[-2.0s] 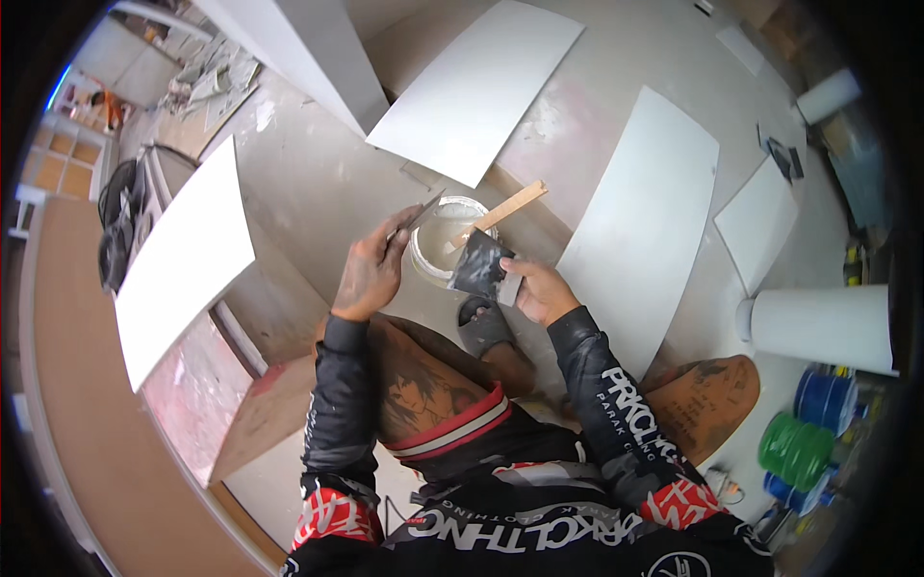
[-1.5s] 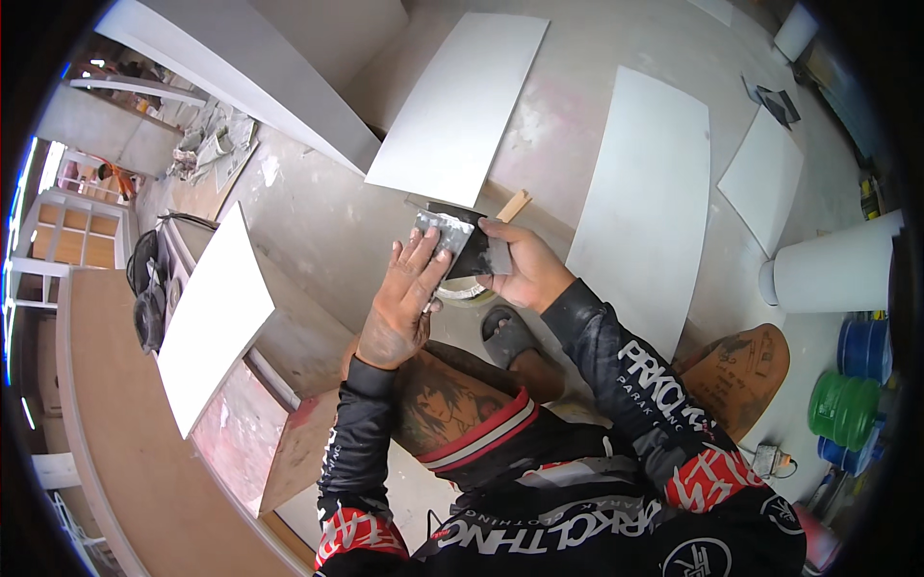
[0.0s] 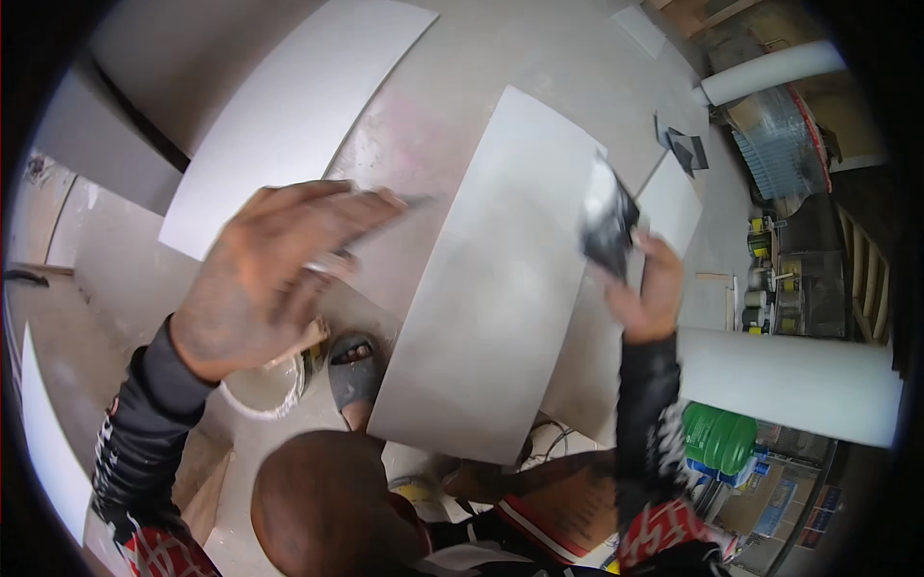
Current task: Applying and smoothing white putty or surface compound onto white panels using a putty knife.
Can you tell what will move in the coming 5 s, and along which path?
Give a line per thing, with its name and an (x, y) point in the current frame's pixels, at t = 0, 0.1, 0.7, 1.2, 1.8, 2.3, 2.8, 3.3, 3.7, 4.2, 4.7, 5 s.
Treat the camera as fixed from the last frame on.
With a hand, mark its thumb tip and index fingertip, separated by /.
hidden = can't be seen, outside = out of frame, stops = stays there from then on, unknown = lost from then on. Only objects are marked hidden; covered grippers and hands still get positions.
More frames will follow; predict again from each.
wide metal putty scraper: (378, 219) (326, 189) (221, 221) (214, 231) (213, 224) (210, 227) (207, 228) (215, 291) (216, 310) (240, 397) (350, 356) (413, 442)
small dark putty scraper: (608, 219) (575, 170) (536, 109) (548, 88) (549, 81) (537, 101) (516, 152) (454, 270) (400, 370) (391, 432) (512, 437) (521, 465)
left hand: (349, 264)/(381, 213) (306, 220)/(328, 175) (167, 251)/(181, 240) (161, 245)/(174, 240) (157, 248)/(175, 233) (155, 257)/(169, 240) (150, 261)/(168, 246) (151, 286)/(181, 285) (150, 309)/(172, 273) (156, 364)/(217, 326) (291, 308)/(339, 320) (328, 400)/(397, 380)
right hand: (638, 236)/(617, 207) (608, 183)/(593, 162) (550, 117)/(541, 98) (558, 92)/(560, 86) (555, 88)/(552, 77) (549, 115)/(532, 99) (531, 167)/(512, 148) (470, 282)/(452, 261) (417, 384)/(404, 364) (412, 448)/(392, 431) (514, 460)/(499, 429) (499, 452)/(489, 429)

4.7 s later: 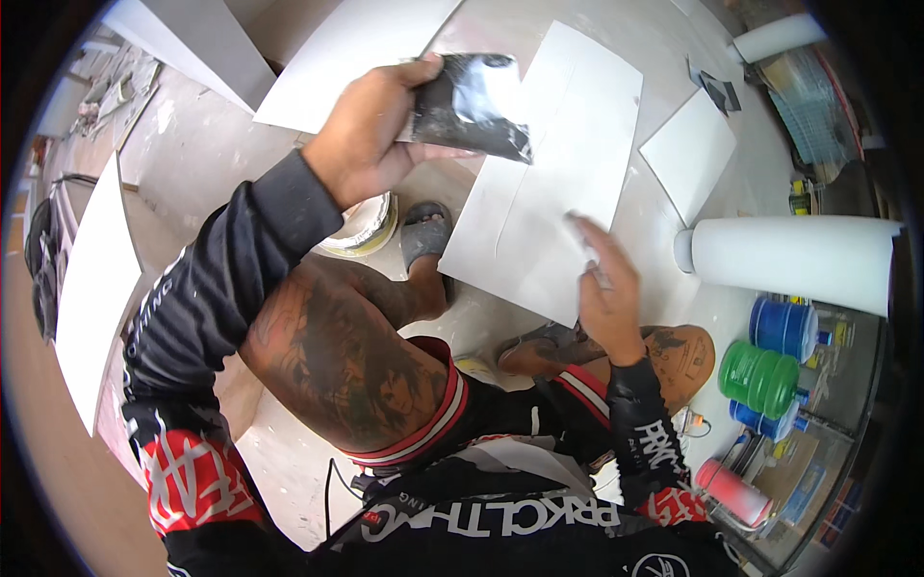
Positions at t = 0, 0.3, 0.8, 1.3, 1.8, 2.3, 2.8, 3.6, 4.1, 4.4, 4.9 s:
wide metal putty scraper: (469, 105) (534, 113) (448, 65) (447, 76) (680, 111) (427, 35) (318, 83) (344, 60) (395, 30) (439, 48) (541, 135)
small dark putty scraper: (585, 242) (607, 202) (599, 168) (591, 140) (618, 217) (628, 41) (607, 34) (607, 22) (579, 88) (525, 158) (470, 274)
left hand: (434, 59)/(465, 78) (488, 52)/(526, 70) (412, 14)/(448, 34) (405, 36)/(444, 47) (621, 174)/(655, 107) (390, 56)/(399, 45) (262, 96)/(275, 92) (288, 77)/(308, 76) (323, 30)/(352, 25) outside (528, 81)/(526, 117)
right hand: (585, 275)/(574, 227) (583, 208)/(582, 146) (442, 238)/(442, 234) (609, 179)/(573, 127) (644, 211)/(623, 184) (636, 43)/(633, 38) (615, 41)/(606, 28) (618, 32)/(607, 22) (592, 100)/(571, 85) (542, 167)/(521, 152) (487, 281)/(471, 263)

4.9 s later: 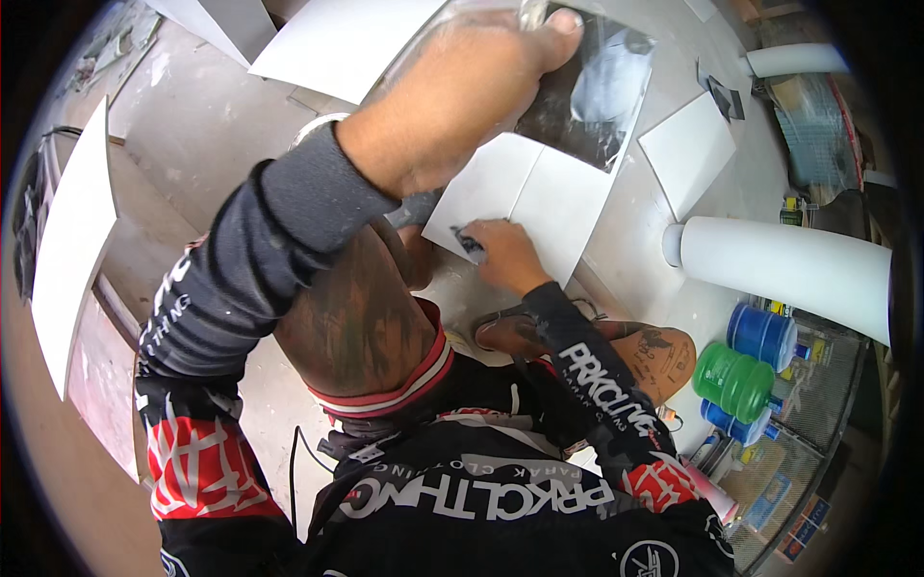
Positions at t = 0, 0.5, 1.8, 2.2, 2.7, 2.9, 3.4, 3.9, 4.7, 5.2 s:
wide metal putty scraper: (585, 87) (532, 145) (509, 145) (510, 141) (501, 131) (485, 118) (529, 73) (506, 86) (579, 191) (587, 124)
small dark putty scraper: (466, 241) (602, 232) (624, 39) (637, 47) (622, 39) (606, 51) (559, 131) (496, 239) (614, 248) (628, 175)
left hand: (582, 35)/(569, 70) (514, 123)/(527, 129) (492, 162)/(525, 145) (490, 154)/(528, 141) (493, 148)/(516, 129) (489, 143)/(504, 113) (510, 87)/(518, 78) (499, 71)/(501, 86) (560, 160)/(576, 166) (549, 148)/(602, 132)
right hand: (484, 250)/(469, 230) (609, 266)/(608, 229) (629, 46)/(623, 36) (639, 55)/(638, 48) (630, 48)/(622, 38) (623, 64)/(607, 50) (571, 143)/(554, 125) (509, 256)/(498, 232) (618, 261)/(626, 225) (657, 169)/(638, 150)

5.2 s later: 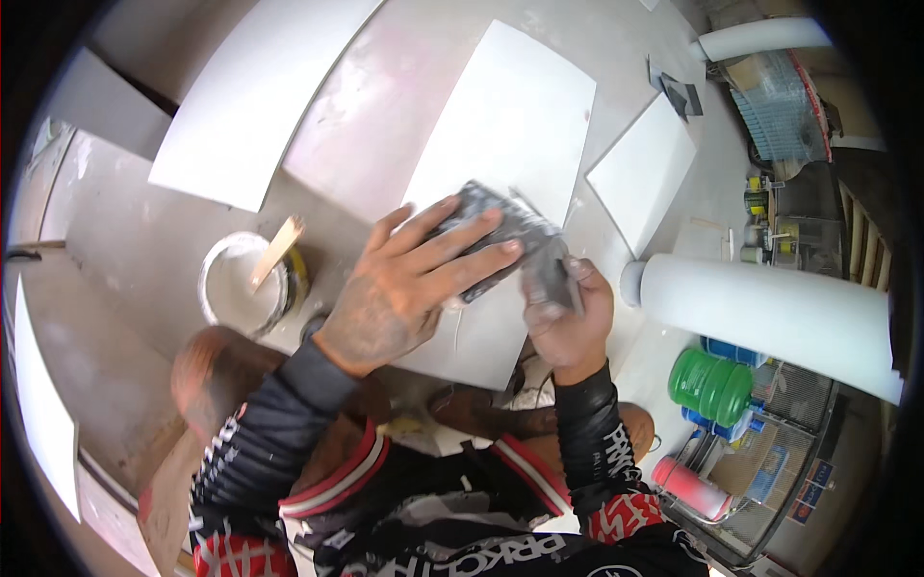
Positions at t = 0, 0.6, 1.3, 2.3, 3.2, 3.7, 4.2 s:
wide metal putty scraper: (488, 238) (439, 256) (441, 259) (373, 174) (422, 227) (479, 331) (515, 279)
small dark putty scraper: (553, 274) (565, 58) (567, 53) (480, 204) (431, 388) (576, 433) (544, 356)
left hand: (443, 279)/(506, 251) (427, 289)/(457, 251) (433, 295)/(460, 254) (349, 185)/(360, 162) (407, 224)/(416, 220) (457, 303)/(474, 304) (493, 302)/(499, 259)
right hand: (590, 259)/(565, 240) (566, 65)/(561, 53) (570, 63)/(568, 56) (507, 217)/(483, 197) (445, 405)/(434, 384) (562, 440)/(583, 432) (555, 377)/(553, 363)

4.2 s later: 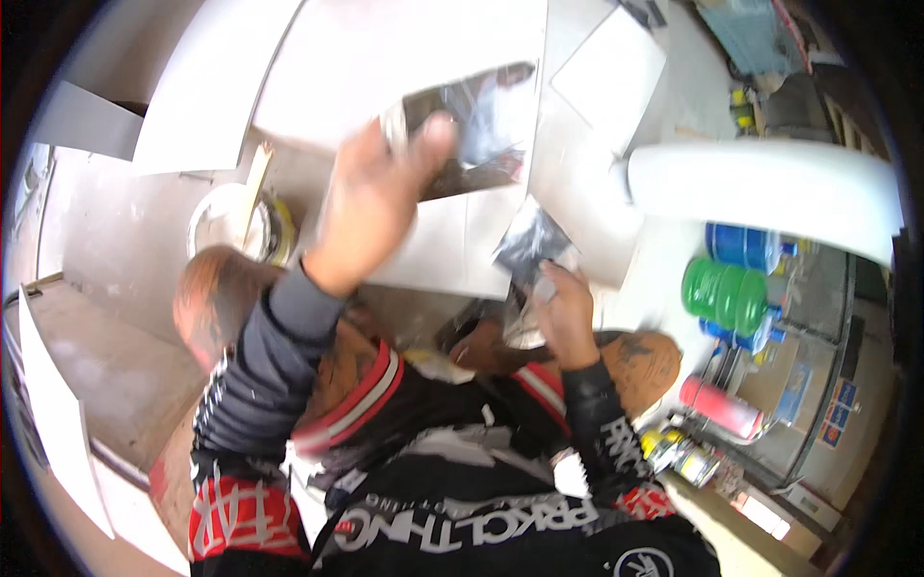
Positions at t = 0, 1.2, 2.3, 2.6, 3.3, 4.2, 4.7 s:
wide metal putty scraper: (465, 133) (385, 138) (409, 92) (388, 101) (419, 159) (399, 159) (373, 160)
small dark putty scraper: (531, 245) outside (477, 94) (456, 188) (502, 279) (568, 63) outside
left hand: (445, 154)/(446, 122) (374, 161)/(392, 130) (393, 116)/(400, 92) (371, 99)/(376, 113) (390, 145)/(404, 147) (370, 201)/(412, 149) (373, 196)/(379, 153)
right hand: (547, 265)/(543, 252) (531, 2)/outside (505, 106)/(477, 90) (469, 198)/(456, 181) (524, 310)/(507, 273) (592, 67)/(572, 56) outside

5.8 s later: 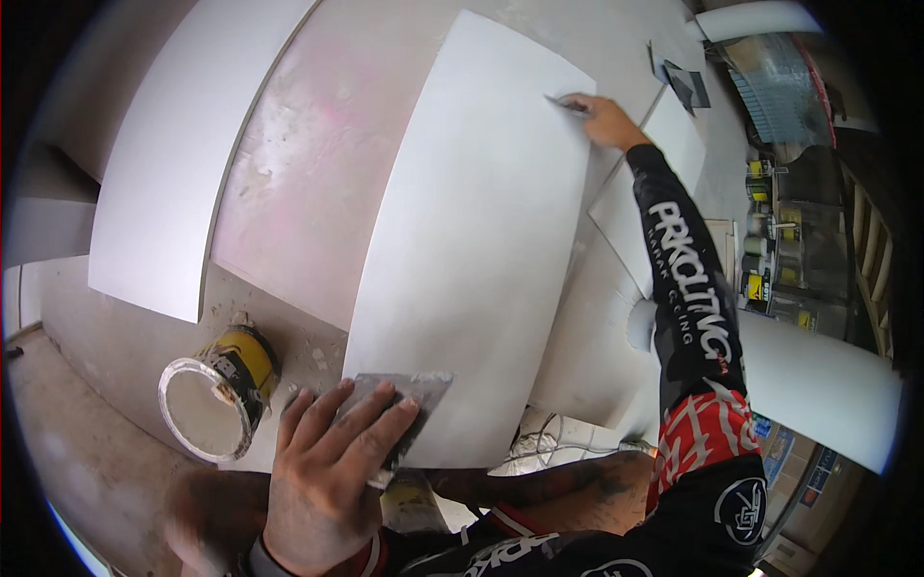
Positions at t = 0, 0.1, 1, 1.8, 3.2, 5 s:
wide metal putty scraper: (400, 415) (404, 422) (392, 419) (361, 503) (204, 424) (414, 474)
small dark putty scraper: (567, 104) (562, 131) (458, 443) (506, 386) (540, 150) (642, 324)
left hand: (377, 468)/(404, 404) (365, 478)/(417, 410) (356, 419)/(371, 415) (291, 524)/(303, 463) (140, 457)/(153, 386) (385, 505)/(439, 488)
right hand: (589, 122)/(564, 102) (582, 148)/(556, 128) (467, 450)/(462, 433) (541, 396)/(509, 372) (567, 170)/(536, 149) (660, 331)/(641, 301)

